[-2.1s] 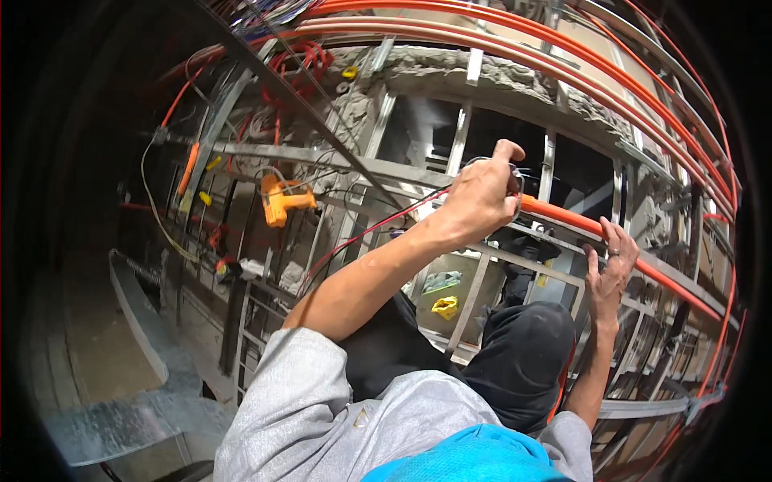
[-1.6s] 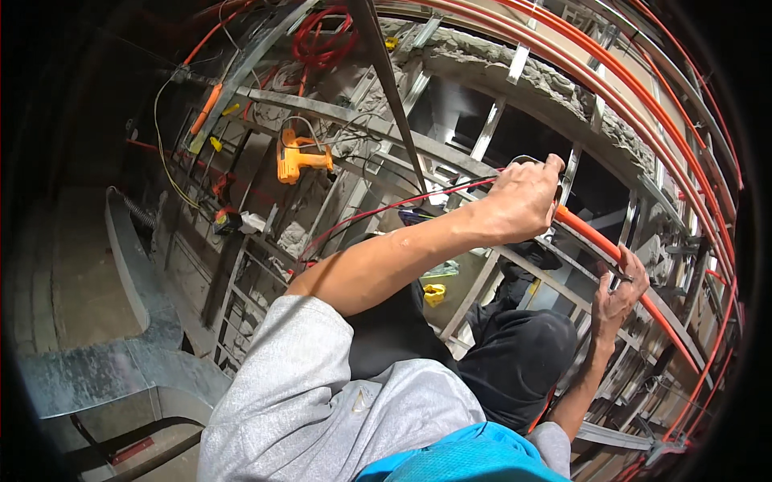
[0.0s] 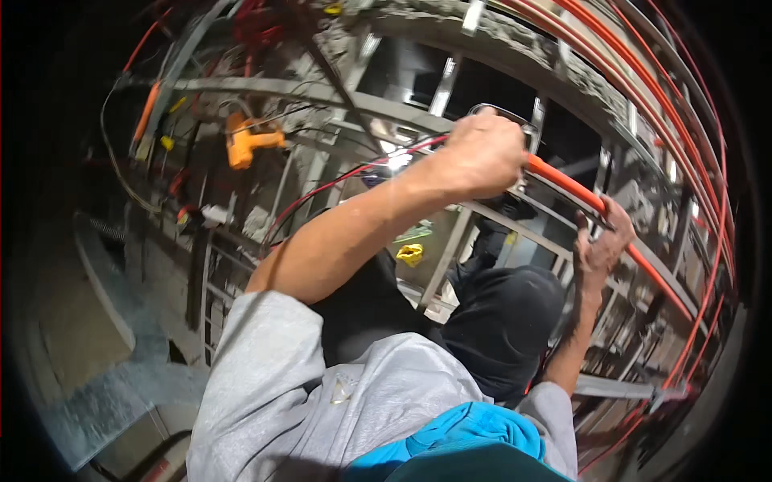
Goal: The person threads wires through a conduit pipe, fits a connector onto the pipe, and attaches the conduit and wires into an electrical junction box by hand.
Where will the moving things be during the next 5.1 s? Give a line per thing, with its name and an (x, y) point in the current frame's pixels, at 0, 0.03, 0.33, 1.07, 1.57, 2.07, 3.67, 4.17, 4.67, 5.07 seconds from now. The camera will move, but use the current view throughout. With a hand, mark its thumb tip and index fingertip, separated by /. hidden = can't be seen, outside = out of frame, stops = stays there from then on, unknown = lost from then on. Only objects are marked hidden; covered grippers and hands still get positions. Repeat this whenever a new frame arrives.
orange conduit pipe: (601, 206) (602, 207) (606, 211) (610, 218) (607, 216) (602, 210) (609, 217) (598, 214) (592, 215) (581, 207)
metal junction box: (501, 130) (501, 130) (511, 134) (506, 133) (509, 135) (506, 139) (520, 152) (496, 122) (498, 133) (488, 134)
red and black wires: (359, 170) (360, 168) (373, 161) (373, 161) (389, 157) (371, 163) (361, 165) (358, 168) (376, 194) (370, 193)
left hand: (528, 165)/(509, 162) (525, 163)/(508, 160) (527, 165)/(517, 156) (518, 160)/(513, 145) (516, 163)/(523, 145) (520, 168)/(519, 150) (527, 163)/(522, 148) (523, 158)/(522, 158) (543, 169)/(543, 165) (541, 156)/(539, 154)

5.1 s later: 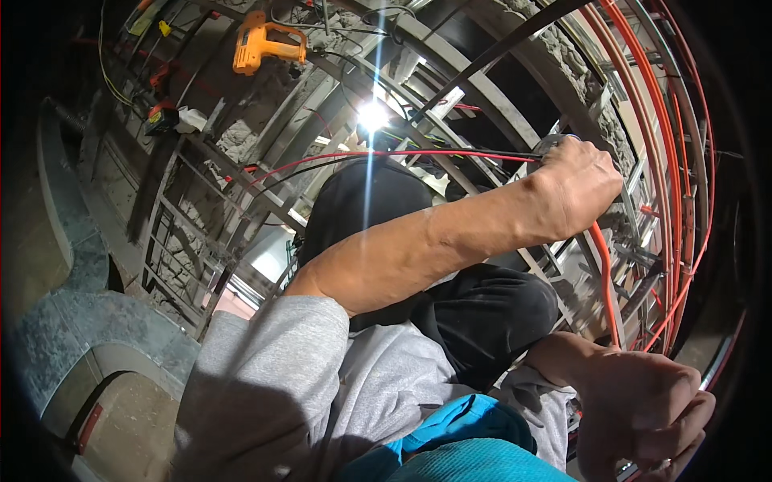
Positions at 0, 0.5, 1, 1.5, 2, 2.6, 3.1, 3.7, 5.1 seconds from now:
orange conduit pipe: (604, 253) (618, 277) (624, 294) (622, 288) (618, 285) (618, 276) (615, 274) (623, 292) (627, 291)
metal junction box: (551, 151) (560, 168) (569, 186) (565, 172) (554, 159) (560, 164) (556, 161) (577, 180) (574, 178)
red and black wires: (404, 153) (421, 137) (447, 124) (426, 136) (547, 142) (517, 125) (494, 93) (686, 125) (633, 98)
left hand: (590, 195)/(587, 192) (572, 181)/(570, 166) (563, 182)/(562, 160) (558, 175)/(569, 171) (548, 147)/(557, 144) (499, 129)/(490, 126) (312, 73)/(303, 74) unknown

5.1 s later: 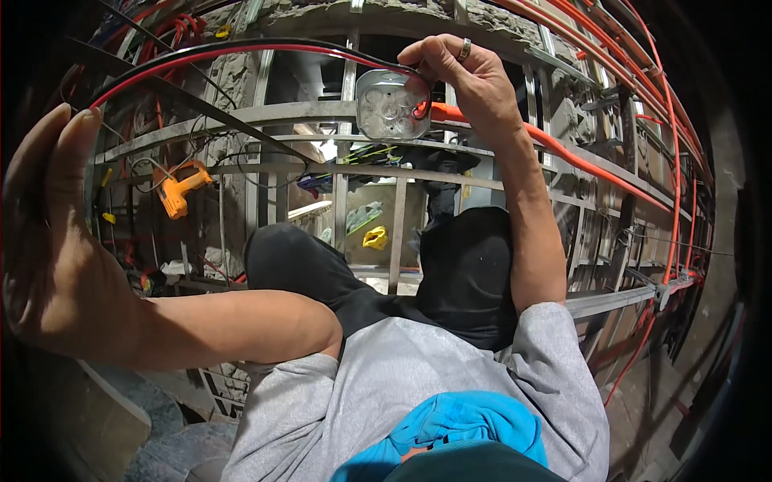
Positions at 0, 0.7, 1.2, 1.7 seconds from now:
orange conduit pipe: (557, 147) (578, 163) (551, 142) (546, 137)
left hand: (84, 109)/(55, 110) (90, 140)/(54, 137) unknown
right hand: (430, 48)/(404, 54) (370, 48)/(376, 63) (363, 60)/(369, 83) (350, 59)/(389, 89)

